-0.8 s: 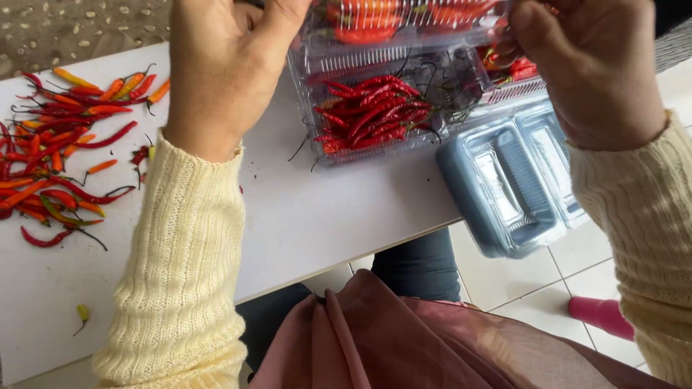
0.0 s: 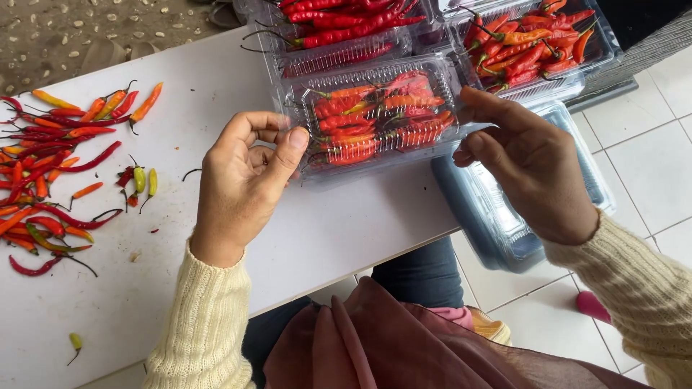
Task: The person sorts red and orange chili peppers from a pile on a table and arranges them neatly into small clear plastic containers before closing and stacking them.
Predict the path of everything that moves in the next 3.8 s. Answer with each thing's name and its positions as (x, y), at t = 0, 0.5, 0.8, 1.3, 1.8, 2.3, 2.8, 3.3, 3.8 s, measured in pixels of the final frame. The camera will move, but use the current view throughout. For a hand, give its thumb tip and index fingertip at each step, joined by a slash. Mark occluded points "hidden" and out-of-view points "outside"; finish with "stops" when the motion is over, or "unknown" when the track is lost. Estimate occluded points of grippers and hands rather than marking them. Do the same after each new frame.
clear plastic clamshell container of orange-red chilies: (375, 117) (369, 103) (373, 107) (372, 117) stops
left hand: (299, 137)/(288, 130) (298, 120)/(286, 111) (294, 118)/(286, 115) (242, 90)/(280, 109) (278, 109)/(283, 119) (283, 220)/(264, 212) (476, 233)/(461, 229) (487, 215)/(468, 214) (489, 212)/(468, 209)
right hand: (475, 140)/(466, 93) (473, 141)/(468, 89) (472, 155)/(477, 84) (479, 174)/(515, 84) (482, 186)/(511, 97) (541, 214)/(536, 192) (490, 235)/(503, 198) (495, 228)/(502, 199) (507, 222)/(510, 198)

